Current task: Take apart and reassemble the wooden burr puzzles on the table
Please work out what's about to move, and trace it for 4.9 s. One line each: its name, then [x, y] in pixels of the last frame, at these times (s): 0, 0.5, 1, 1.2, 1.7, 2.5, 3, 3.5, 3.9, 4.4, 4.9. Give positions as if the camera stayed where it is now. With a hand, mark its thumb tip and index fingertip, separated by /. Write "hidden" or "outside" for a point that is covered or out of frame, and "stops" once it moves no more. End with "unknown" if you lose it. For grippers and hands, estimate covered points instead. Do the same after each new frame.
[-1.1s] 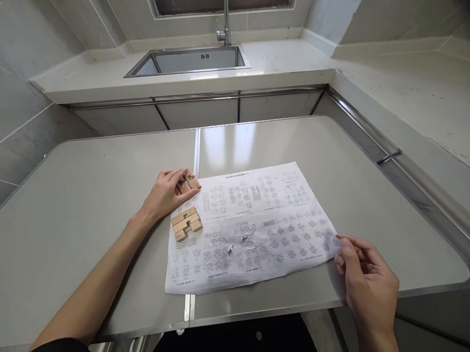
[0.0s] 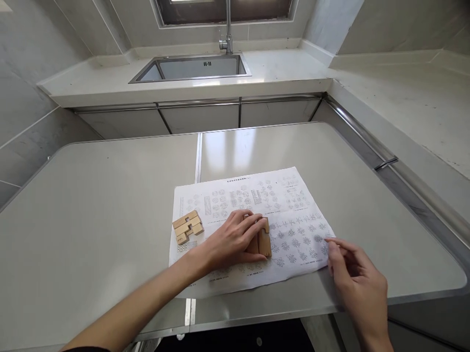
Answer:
dark wooden slotted plank marked 3: [264, 239] [263, 238] [260, 257] [236, 273] [234, 282] [238, 255] [238, 255] [234, 249] [233, 250] [266, 236] [272, 237]
dark wooden slotted plank: [242, 242] [237, 238] [230, 229] [230, 233] [229, 240] [225, 237] [228, 245] [238, 259] [240, 259] [278, 241] [283, 242]
dark wooden plank with side notch: [253, 242] [246, 234] stops
left hand: [267, 262]/[274, 221] [249, 261]/[251, 213] [215, 234]/[240, 214] [207, 228]/[243, 218] [220, 240]/[242, 224] [206, 261]/[233, 215] [219, 285]/[236, 218] [232, 314]/[247, 232] [235, 317]/[247, 232] [243, 245]/[244, 220] [244, 234]/[261, 231]
right hand: [329, 245]/[325, 243] [265, 255]/[264, 237] [259, 286]/[259, 258] [236, 314]/[239, 275] [234, 322]/[236, 284] [248, 272]/[242, 253] [248, 265]/[247, 268] [246, 261]/[245, 265] [248, 261]/[241, 264] [283, 250]/[279, 249] [289, 250]/[284, 249]

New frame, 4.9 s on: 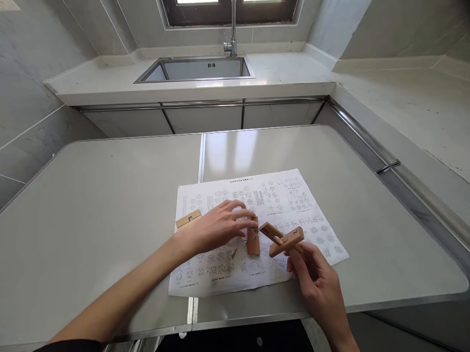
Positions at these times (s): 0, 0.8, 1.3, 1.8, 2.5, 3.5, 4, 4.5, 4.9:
dark wooden slotted plank marked 3: [275, 237] [274, 238] [264, 248] [265, 249] [267, 250] [268, 250] [278, 242] [271, 248] [266, 251]
dark wooden slotted plank: [286, 242] [286, 242] [281, 244] [276, 246] [276, 248] [274, 248] [293, 241] [284, 245] [280, 248]
dark wooden plank with side notch: [253, 236] [248, 238] [282, 250] [279, 253] [277, 256] [274, 257] [288, 251] [279, 262] [274, 266]
left hand: [247, 233]/[264, 231] [238, 227]/[239, 225] [281, 223]/[283, 231] [281, 227]/[287, 238] [283, 234]/[286, 237] [280, 239]/[284, 239] [290, 294]/[297, 221] [287, 296]/[291, 229] [283, 300]/[286, 234]
right hand: [292, 250]/[287, 249] [291, 253]/[284, 248] [287, 254]/[277, 251] [286, 256]/[276, 251] [286, 256]/[275, 252] [286, 256]/[277, 250] [297, 250]/[291, 243] [291, 255]/[284, 247] [287, 259]/[282, 250]

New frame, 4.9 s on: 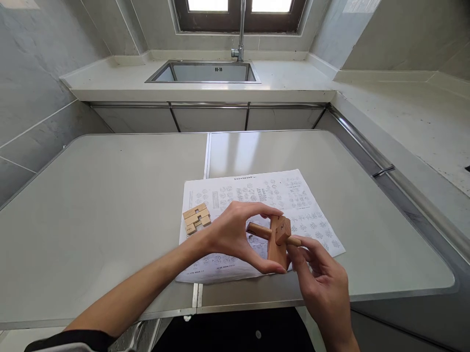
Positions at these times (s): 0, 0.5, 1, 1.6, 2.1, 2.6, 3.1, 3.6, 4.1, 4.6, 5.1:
dark wooden slotted plank marked 3: [270, 234] [273, 226] [296, 177] stops
dark wooden slotted plank: [283, 231] [276, 219] [294, 172] [296, 170] stops
dark wooden plank with side notch: [278, 245] [271, 235] [292, 183] [294, 178] stops
light wooden notched bar: [195, 211] [195, 211] [195, 211] [192, 212] [196, 211] [221, 211] [227, 208] [231, 218] [231, 221] [225, 218] [228, 218]
light wooden notched bar: [197, 218] [197, 218] [197, 218] [193, 218] [198, 218] [223, 217] [230, 214] [238, 219] [238, 221] [232, 218] [235, 212]
light wooden notched bar: [199, 225] [199, 225] [199, 225] [195, 225] [199, 225] [224, 225] [232, 221] [245, 226] [245, 227] [246, 226] [244, 234]
left hand: [285, 277]/[288, 221] [271, 261]/[275, 201] [210, 232]/[205, 197] [197, 231]/[192, 205] [200, 230]/[195, 205] [224, 231]/[223, 205] [232, 224]/[229, 204] [241, 248]/[241, 202] [235, 238]/[239, 208] [229, 233]/[233, 209] [233, 232]/[236, 206]
right hand: [288, 245]/[283, 238] [292, 235]/[287, 235] [307, 181]/[307, 182] [308, 176]/[308, 179] [307, 177]/[307, 180] [310, 180]/[311, 180] [282, 208]/[280, 205] [251, 239]/[248, 214] [247, 238]/[243, 214] [245, 238]/[245, 214] [245, 254]/[241, 224]

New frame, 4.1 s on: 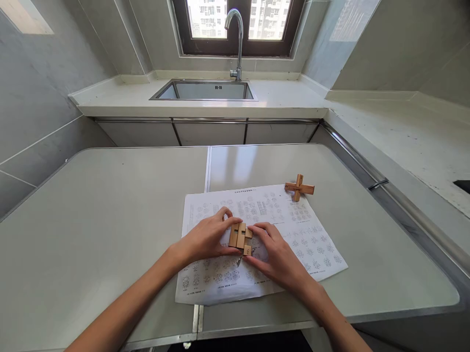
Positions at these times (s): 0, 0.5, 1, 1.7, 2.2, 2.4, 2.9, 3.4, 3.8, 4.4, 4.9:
light wooden notched bar: [234, 236] [227, 233] [231, 233] [223, 217] [225, 217] [225, 218] [228, 228] [223, 234] [229, 242] [227, 238] [225, 234]
light wooden notched bar: [241, 236] [235, 234] [238, 227] [253, 227] stops
light wooden notched bar: [248, 242] [249, 242] [249, 251] [251, 249] [249, 247] [250, 247] [235, 234] [228, 243] [220, 244] [231, 241] [228, 233]
left hand: [238, 254]/[242, 223] [232, 250]/[236, 224] [237, 249]/[239, 222] [218, 224]/[227, 206] [218, 224]/[228, 206] [217, 220]/[231, 210] [221, 224]/[241, 218] [234, 239]/[243, 227] [225, 241]/[243, 239] [232, 235]/[239, 253] [237, 239]/[245, 246]
right hand: [250, 255]/[246, 229] [248, 254]/[248, 229] [250, 273]/[244, 240] [248, 266]/[249, 238] [247, 262]/[250, 239] [248, 263]/[252, 241] [243, 248]/[228, 216] [242, 250]/[220, 229] [224, 253]/[222, 230] [235, 243]/[231, 228] [231, 241]/[231, 220]

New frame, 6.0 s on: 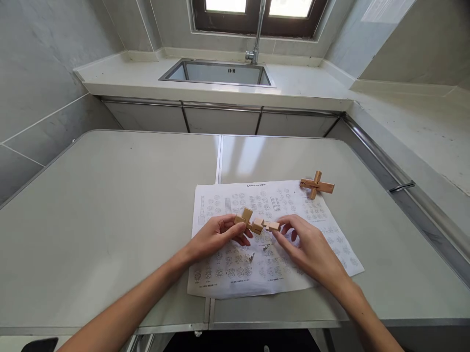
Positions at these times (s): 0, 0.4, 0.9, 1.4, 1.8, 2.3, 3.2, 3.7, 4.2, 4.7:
light wooden notched bar: [249, 225] [251, 230] [246, 226] [247, 228] [251, 230] [246, 231] [255, 230] [295, 195] [296, 192] [297, 190]
light wooden notched bar: [267, 225] [268, 222] [261, 224] [257, 231] [257, 227] [253, 232] [257, 236] [297, 198] [298, 195] [300, 193]
light wooden notched bar: [245, 219] [250, 223] [249, 221] [251, 224] [248, 225] [247, 229] [254, 228] [296, 192] stops
left hand: [249, 224]/[254, 232] [252, 231]/[257, 236] [251, 231]/[258, 223] [251, 236]/[255, 214] [257, 254]/[252, 212] [251, 248]/[254, 214] [251, 253]/[254, 209] [249, 237]/[250, 215] [246, 232]/[246, 216] [233, 213]/[232, 205]
right hand: [275, 230]/[276, 230] [269, 225]/[273, 227] [262, 229]/[261, 227] [259, 238]/[257, 231] [257, 230]/[260, 231] [253, 235]/[257, 237] [266, 222]/[266, 243] [296, 196]/[300, 204] [300, 186]/[302, 194] [280, 199]/[281, 209]

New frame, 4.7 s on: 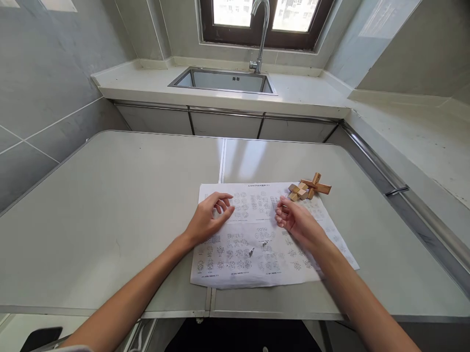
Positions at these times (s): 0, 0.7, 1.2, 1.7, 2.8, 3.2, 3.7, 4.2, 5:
left hand: [234, 208]/[234, 201] [215, 190]/[214, 197] [215, 191]/[213, 198] [216, 191]/[214, 199] [217, 189]/[215, 197] [215, 184]/[213, 192] stops
right hand: [279, 196]/[280, 207] [256, 201]/[258, 210] [254, 202]/[256, 211] [253, 203]/[256, 211] [255, 200]/[258, 210] [257, 197]/[257, 210] stops

